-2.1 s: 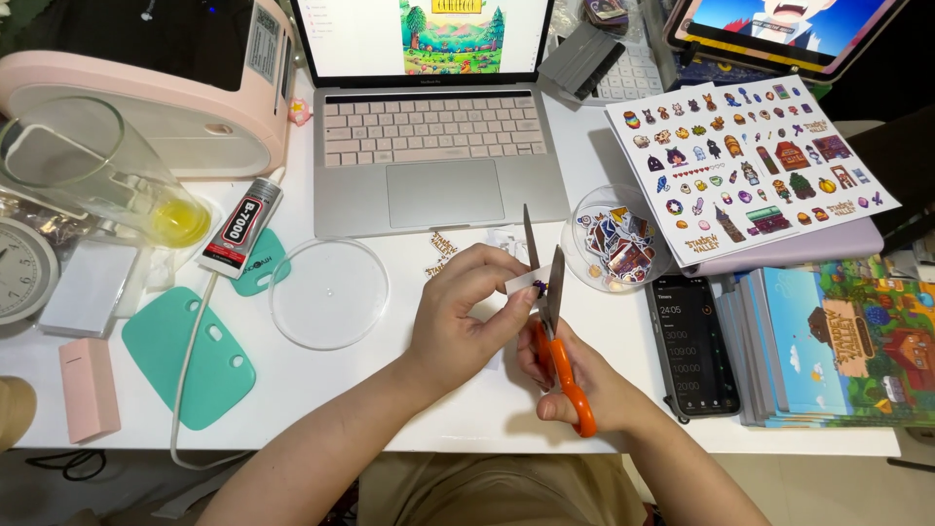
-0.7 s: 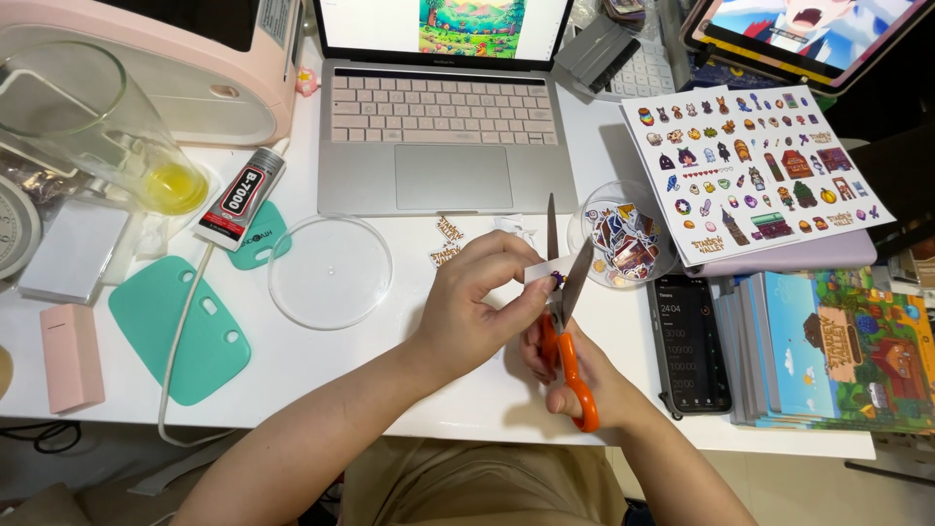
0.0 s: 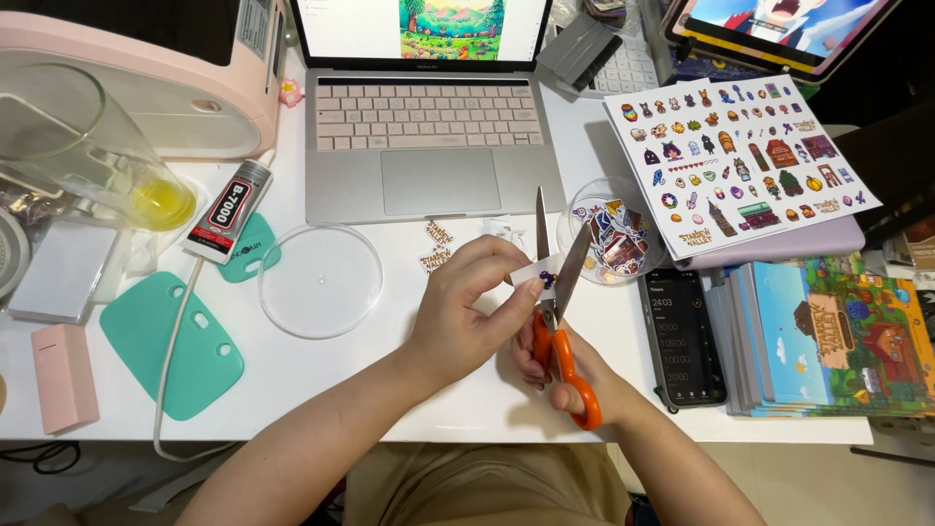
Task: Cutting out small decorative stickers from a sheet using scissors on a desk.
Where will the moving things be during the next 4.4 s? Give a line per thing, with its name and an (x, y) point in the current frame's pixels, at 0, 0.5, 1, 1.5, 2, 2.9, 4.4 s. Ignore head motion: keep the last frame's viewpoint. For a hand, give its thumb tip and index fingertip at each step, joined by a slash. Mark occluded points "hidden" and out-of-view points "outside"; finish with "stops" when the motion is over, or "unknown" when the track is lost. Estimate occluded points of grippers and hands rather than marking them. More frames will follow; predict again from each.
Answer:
orange-handled scissors: (552, 316) (552, 314) (556, 309) (566, 302) (568, 303) (551, 309) (548, 310)
purple flower sticker on white paper: (538, 276) (535, 275) (546, 273) (561, 272) (557, 268) (531, 267) (524, 255)
left hand: (535, 280)/(532, 287) (527, 270)/(529, 251) (525, 269)/(532, 252) (540, 289)/(537, 252) (533, 282)/(532, 257) (512, 259)/(520, 245) (504, 253)/(517, 233)
right hand: (560, 397)/(533, 357) (567, 406)/(524, 347) (568, 394)/(526, 341) (570, 378)/(531, 334) (566, 380)/(534, 333) (533, 387)/(526, 338) (529, 389)/(528, 343)

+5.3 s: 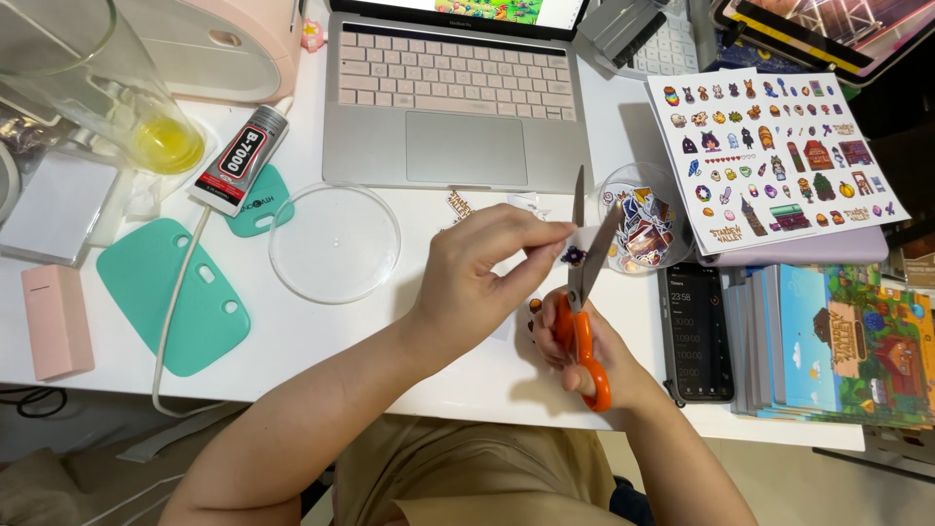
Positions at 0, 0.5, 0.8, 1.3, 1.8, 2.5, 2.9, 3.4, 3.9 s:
orange-handled scissors: (576, 297) (581, 295) (586, 293) (595, 288) (597, 286) (595, 284) (579, 288) (576, 288) (586, 284)
purple flower sticker on white paper: (577, 250) (583, 255) (588, 251) (596, 251) (599, 250) (594, 241) (573, 241) (567, 243) (578, 234)
left hand: (559, 241)/(572, 232) (563, 248)/(576, 240) (566, 248)/(577, 234) (570, 263)/(577, 233) (574, 266)/(574, 241) (567, 245)/(580, 222) (555, 231)/(568, 222) (555, 229)/(568, 224) (562, 251)/(556, 202)
right hand: (565, 391)/(545, 325) (584, 397)/(546, 324) (593, 393)/(550, 324) (608, 379)/(556, 316) (597, 365)/(558, 309) (586, 368)/(561, 311) (563, 366)/(552, 313) (554, 364)/(550, 315) (565, 365)/(556, 313)

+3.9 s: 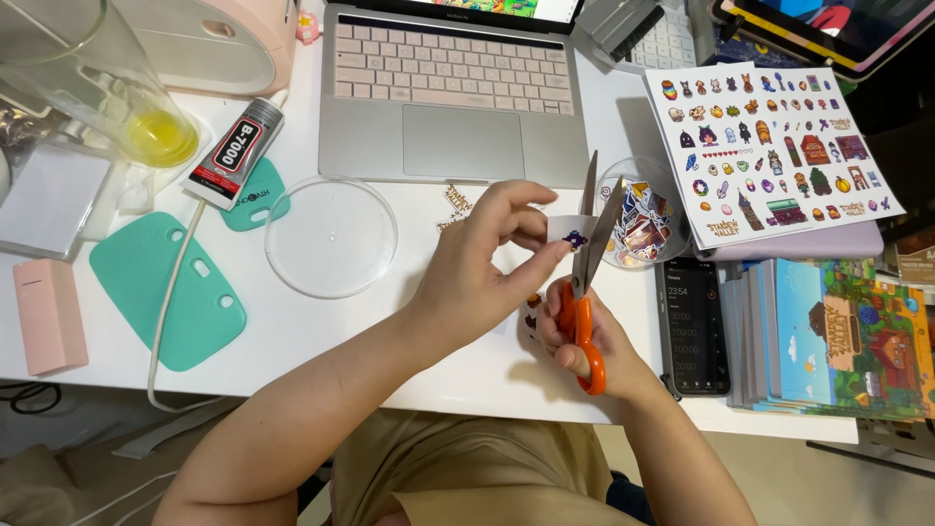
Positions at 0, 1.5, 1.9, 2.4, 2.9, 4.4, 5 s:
orange-handled scissors: (580, 283) (569, 290) (564, 295) (567, 299) (568, 300) (587, 286) (578, 289)
purple flower sticker on white paper: (571, 234) (562, 244) (555, 252) (561, 260) (557, 263) (588, 248) (573, 247)
left hand: (555, 250)/(549, 202) (550, 239)/(548, 203) (553, 237)/(550, 219) (557, 245)/(556, 233) (555, 249)/(559, 235) (571, 256)/(562, 232) (560, 240)/(567, 216)
right hand: (559, 365)/(551, 312) (555, 381)/(544, 316) (548, 388)/(539, 323) (567, 400)/(538, 325) (572, 402)/(537, 326) (585, 373)/(553, 317) (566, 373)/(551, 320)

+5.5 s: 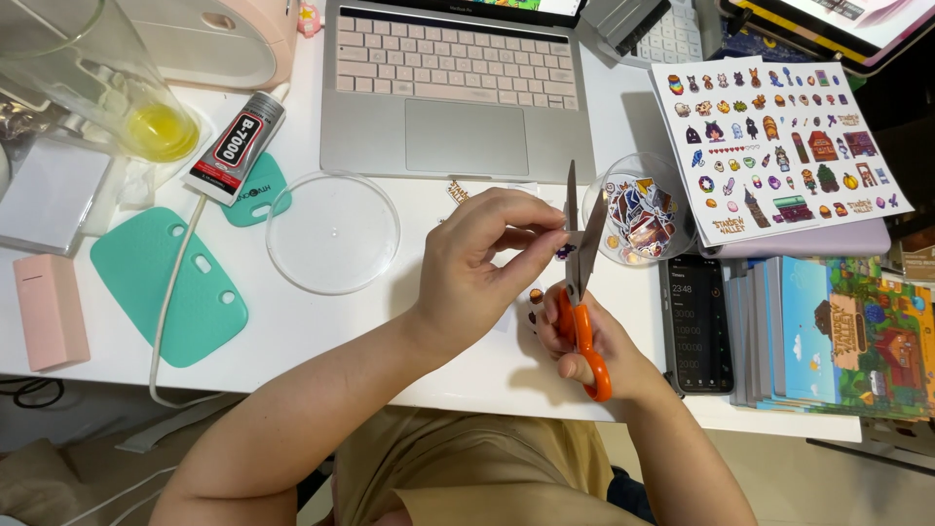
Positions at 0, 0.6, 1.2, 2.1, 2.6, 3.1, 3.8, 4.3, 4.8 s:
purple flower sticker on white paper: (565, 247) (562, 249) (590, 245) (587, 247) (579, 247) (581, 245) (586, 244) stops
left hand: (558, 237)/(559, 216) (555, 235)/(556, 214) (571, 254)/(577, 240) (574, 245)/(584, 237) (570, 245)/(580, 234) (567, 242)/(575, 231) (562, 247)/(571, 233) (565, 251)/(571, 238) (571, 255)/(573, 239)
right hand: (557, 374)/(548, 318) (549, 370)/(547, 319) (572, 378)/(554, 312) (569, 385)/(554, 316) (557, 387)/(548, 320) (572, 385)/(553, 323) (579, 376)/(555, 321) (573, 371)/(556, 319) (566, 367)/(556, 317)

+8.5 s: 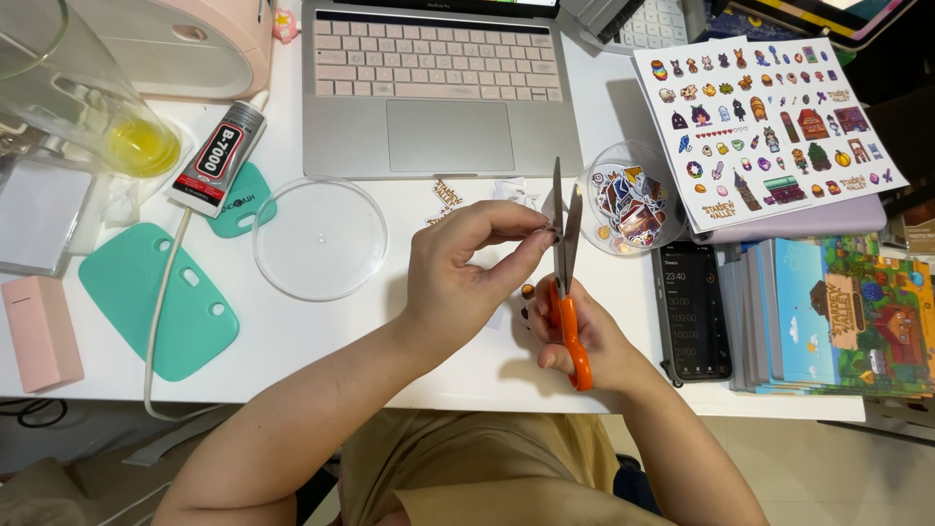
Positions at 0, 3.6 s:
orange-handled scissors: (564, 285) (667, 237)
left hand: (544, 240)/(541, 221) (504, 171)/(502, 158)
right hand: (529, 365)/(535, 311) (648, 295)/(670, 232)

